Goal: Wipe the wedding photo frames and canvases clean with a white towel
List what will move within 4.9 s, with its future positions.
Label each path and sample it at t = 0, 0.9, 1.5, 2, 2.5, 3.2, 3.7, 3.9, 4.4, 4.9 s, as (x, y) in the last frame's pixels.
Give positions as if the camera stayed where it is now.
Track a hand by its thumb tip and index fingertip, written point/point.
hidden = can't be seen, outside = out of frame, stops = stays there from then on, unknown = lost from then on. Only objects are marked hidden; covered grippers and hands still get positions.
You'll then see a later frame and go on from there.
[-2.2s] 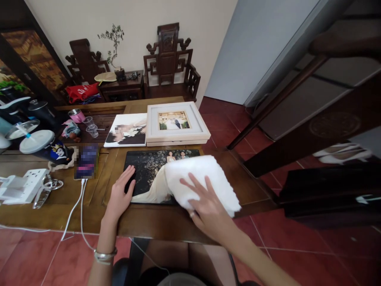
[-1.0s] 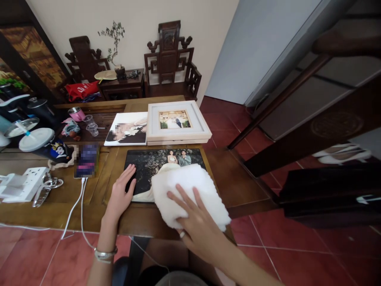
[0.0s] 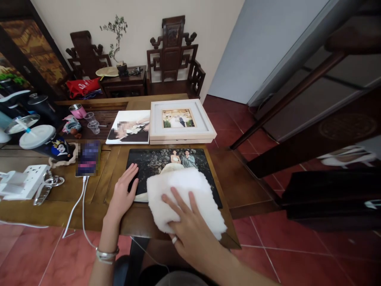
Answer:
white folded towel: (185, 201) (179, 204) (159, 175) (211, 187) (146, 155) (205, 179) (197, 162) (195, 155) (201, 201) (197, 155)
left hand: (138, 180)/(141, 168) (138, 180)/(141, 168) (125, 176)/(130, 161) (140, 180)/(141, 166) stops
right hand: (173, 234)/(163, 231) (175, 242)/(165, 242) (146, 202)/(140, 200) (205, 209)/(201, 217) (133, 166)/(130, 166) (196, 201)/(188, 201) (191, 176)/(182, 179) (187, 168)/(179, 169) (196, 233)/(185, 236) (188, 166)/(182, 167)

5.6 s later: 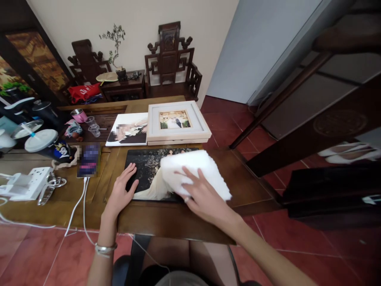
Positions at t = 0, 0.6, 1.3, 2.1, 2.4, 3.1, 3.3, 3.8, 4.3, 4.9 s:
white folded towel: (195, 175) (197, 194) (176, 161) (170, 166) (168, 167) (161, 163) (159, 160) (173, 198) (158, 172) (205, 191)
left hand: (138, 181)/(139, 169) (137, 180)/(138, 168) (137, 181)/(138, 168) (134, 179)/(136, 165) (133, 179)/(136, 166) (132, 179)/(136, 166) (131, 179)/(136, 165) (132, 179)/(136, 165) (127, 177)/(130, 162) (137, 180)/(139, 168)
right hand: (187, 194)/(179, 194) (190, 220)/(181, 222) (166, 174)/(159, 171) (156, 179)/(151, 176) (154, 183)/(148, 177) (147, 178)/(144, 174) (143, 170)/(140, 165) (175, 227)/(164, 229) (146, 195)/(140, 190) (196, 211)/(193, 219)

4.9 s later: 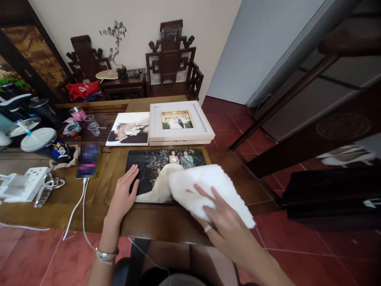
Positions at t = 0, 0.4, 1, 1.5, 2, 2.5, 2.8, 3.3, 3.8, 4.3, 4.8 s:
white folded towel: (210, 195) (153, 160) (198, 161) (198, 188) (193, 159) (202, 200) (192, 159) (202, 193) (192, 167) (198, 187) (193, 173)
right hand: (201, 215)/(198, 223) (136, 167)/(135, 167) (189, 170)/(183, 173) (191, 213)/(183, 215) (184, 173)/(178, 174) (197, 225)/(189, 229) (181, 167)/(178, 171) (193, 218)/(185, 220) (183, 181)/(176, 182) (188, 208)/(179, 208) (185, 191)/(176, 192)

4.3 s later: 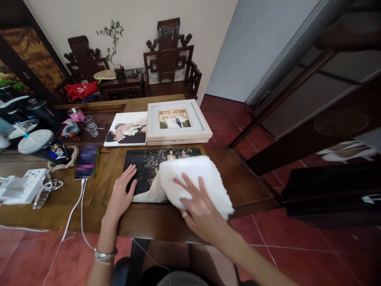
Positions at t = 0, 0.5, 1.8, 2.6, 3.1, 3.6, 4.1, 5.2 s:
white folded towel: (195, 186) (190, 172) (175, 162) (166, 156) (174, 208) (163, 167) (173, 198) (189, 156)
right hand: (186, 208)/(177, 208) (182, 191)/(174, 192) (164, 179)/(157, 174) (152, 166)/(149, 163) (159, 243)/(153, 238) (146, 181)/(141, 176) (170, 228)/(158, 227) (180, 166)/(177, 172)

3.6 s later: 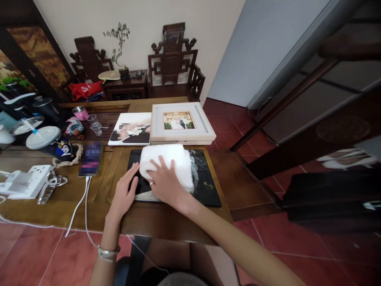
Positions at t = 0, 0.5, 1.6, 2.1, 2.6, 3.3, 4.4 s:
white folded towel: (167, 167) (177, 198) (194, 157) (193, 189) (190, 163) (197, 185) (202, 206)
right hand: (150, 180)/(145, 175) (175, 226)/(162, 226) (184, 166)/(181, 172) (183, 209)/(179, 213) (192, 184)/(181, 183) (203, 211)/(189, 213) (207, 238)/(189, 235)

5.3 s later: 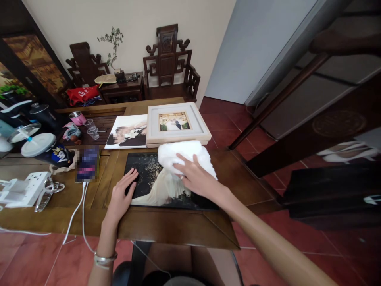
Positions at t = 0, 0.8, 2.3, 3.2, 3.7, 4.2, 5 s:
white folded towel: (186, 160) (183, 157) (177, 206) (169, 183) (166, 168) (160, 200) (159, 157)
left hand: (136, 183)/(140, 173) (136, 184)/(141, 174) (136, 183)/(139, 171) (136, 183)/(138, 170) (135, 182)/(138, 170) (123, 181)/(128, 165) (137, 183)/(140, 171)
right hand: (186, 175)/(171, 170) (181, 170)/(167, 165) (176, 236)/(159, 234) (168, 207)/(150, 201) (160, 187)/(147, 179) (159, 230)/(143, 227) (155, 170)/(146, 168)

